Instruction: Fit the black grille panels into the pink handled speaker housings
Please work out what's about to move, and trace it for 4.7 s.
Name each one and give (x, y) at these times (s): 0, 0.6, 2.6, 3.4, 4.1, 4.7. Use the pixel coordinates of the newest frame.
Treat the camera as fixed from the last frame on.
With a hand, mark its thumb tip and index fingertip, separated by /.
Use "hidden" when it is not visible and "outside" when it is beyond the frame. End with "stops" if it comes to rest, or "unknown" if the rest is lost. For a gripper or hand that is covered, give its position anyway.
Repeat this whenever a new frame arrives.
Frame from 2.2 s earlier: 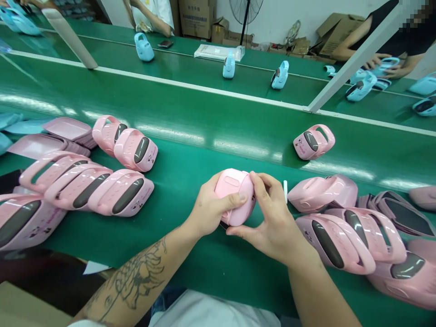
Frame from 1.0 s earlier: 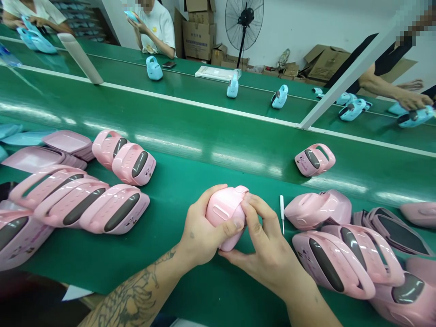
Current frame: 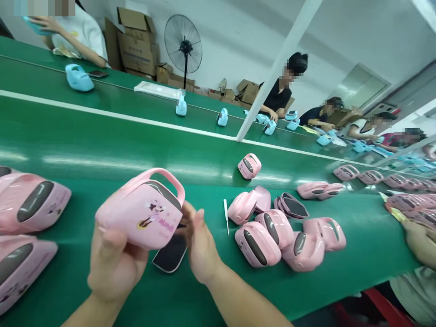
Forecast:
pink handled speaker housing: (142, 211) (176, 204) (171, 197) (188, 194) (173, 201) (172, 199)
left hand: (124, 221)/(134, 191) (123, 179)/(168, 185) (140, 175)/(165, 182) (187, 209)/(175, 182) (176, 214)/(173, 187) (168, 209)/(165, 182)
right hand: (200, 211)/(182, 197) (211, 210)/(195, 187) (209, 174)/(180, 184) (215, 178)/(194, 179) (177, 210)/(177, 187) (174, 212)/(172, 187)

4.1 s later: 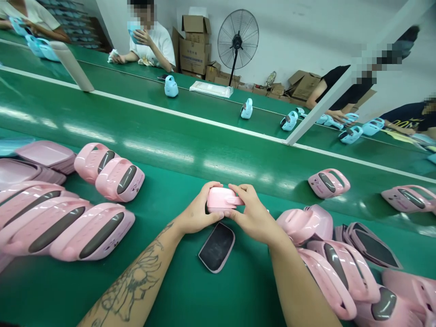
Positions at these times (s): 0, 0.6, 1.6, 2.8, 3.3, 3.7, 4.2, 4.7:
pink handled speaker housing: (222, 200) (221, 198) (225, 198) (233, 210) (237, 211) (237, 210) (235, 210) (232, 207)
left hand: (225, 214)/(222, 185) (217, 207)/(217, 179) (217, 208)/(224, 190) (233, 223)/(228, 189) (242, 223)/(233, 191) (238, 223)/(228, 188) (228, 222)/(230, 190) (224, 220)/(225, 189)
right hand: (226, 211)/(226, 186) (222, 212)/(221, 185) (220, 205)/(226, 188) (235, 219)/(235, 199) (239, 223)/(236, 197) (238, 218)/(241, 197) (237, 215)/(240, 201) (228, 212)/(233, 196)

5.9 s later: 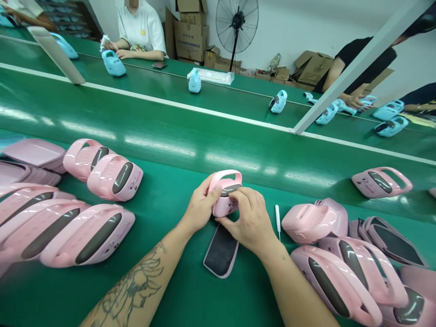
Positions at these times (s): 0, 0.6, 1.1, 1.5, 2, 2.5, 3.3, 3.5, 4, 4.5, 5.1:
pink handled speaker housing: (225, 193) (224, 192) (227, 192) (227, 196) (237, 201) (239, 203) (246, 205) (247, 205) (246, 205) (246, 202) (255, 212)
left hand: (222, 183)/(225, 178) (223, 189)/(224, 176) (244, 210)/(228, 182) (239, 212)/(221, 186) (238, 215)/(234, 187) (232, 217)/(230, 185) (237, 219)/(239, 192) (238, 219)/(240, 193) (249, 216)/(251, 185) (251, 217)/(250, 187) (248, 184)/(252, 194)
right hand: (220, 211)/(227, 198) (218, 215)/(227, 193) (226, 211)/(231, 196) (237, 221)/(234, 200) (246, 207)/(252, 195) (239, 215)/(247, 197) (243, 216)/(257, 209) (245, 215)/(259, 211) (245, 216)/(259, 212) (247, 218)/(259, 208) (243, 219)/(259, 214)

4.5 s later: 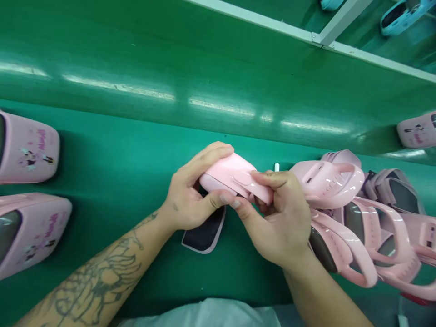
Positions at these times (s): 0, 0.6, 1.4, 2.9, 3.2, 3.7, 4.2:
pink handled speaker housing: (234, 178) (248, 191) (244, 187) (235, 197) (237, 199) (231, 190) (234, 195)
left hand: (241, 205)/(241, 153) (237, 152)/(245, 161) (240, 158)/(249, 154) (242, 233)/(237, 168) (243, 232)/(238, 171) (243, 217)/(230, 169) (230, 214)/(229, 164)
right hand: (235, 199)/(255, 185) (229, 202)/(253, 191) (244, 195)/(263, 180) (231, 213)/(226, 175) (237, 215)/(228, 178) (234, 207)/(215, 176) (242, 213)/(249, 175)

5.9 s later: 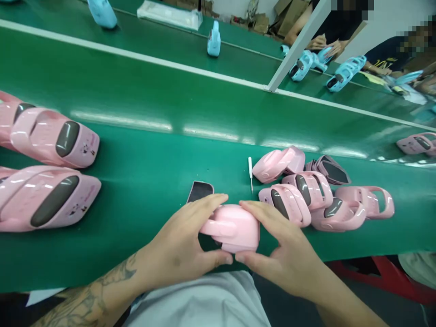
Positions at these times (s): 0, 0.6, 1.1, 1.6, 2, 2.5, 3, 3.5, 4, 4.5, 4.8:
pink handled speaker housing: (233, 228) (240, 263) (243, 264) (240, 260) (244, 261) (243, 263) (255, 234) (231, 201) (219, 200) (204, 195) (228, 188)
left hand: (227, 253)/(227, 198) (243, 289)/(242, 240) (244, 287)/(245, 250) (246, 280)/(244, 240) (238, 278)/(241, 249) (246, 280)/(246, 252) (234, 257)/(233, 208) (193, 208)/(215, 179) (154, 215)/(204, 174) (146, 176)/(199, 171) (203, 216)/(207, 160)
right hand: (239, 249)/(238, 209) (241, 285)/(239, 232) (242, 282)/(242, 232) (239, 279)/(234, 237) (242, 287)/(239, 234) (241, 285)/(237, 237) (285, 256)/(272, 207) (286, 193)/(242, 169) (285, 202)/(228, 173) (266, 167)/(219, 164) (287, 175)/(233, 163)

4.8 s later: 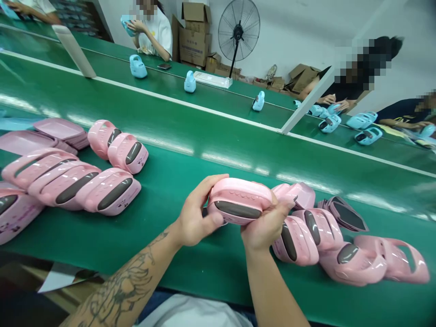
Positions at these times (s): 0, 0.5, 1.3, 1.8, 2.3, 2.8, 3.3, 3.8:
pink handled speaker housing: (240, 202) (226, 165) (249, 144) stops
black grille panel with pink rim: (214, 214) (214, 214) (210, 215) (214, 213) (218, 216) (229, 195) stops
left hand: (222, 213)/(228, 178) (205, 165)/(205, 154) (202, 212)/(202, 206) (208, 205)/(210, 209) (219, 208)/(216, 209) (221, 196)/(223, 184) (227, 188)/(225, 182) (226, 195)/(226, 187)
right hand: (288, 200)/(246, 185) (236, 153)/(240, 160) (227, 195)/(230, 204) (231, 206)/(230, 211) (234, 203)/(232, 208) (246, 192)/(243, 197) (225, 200)/(236, 186) (225, 199)/(234, 187)

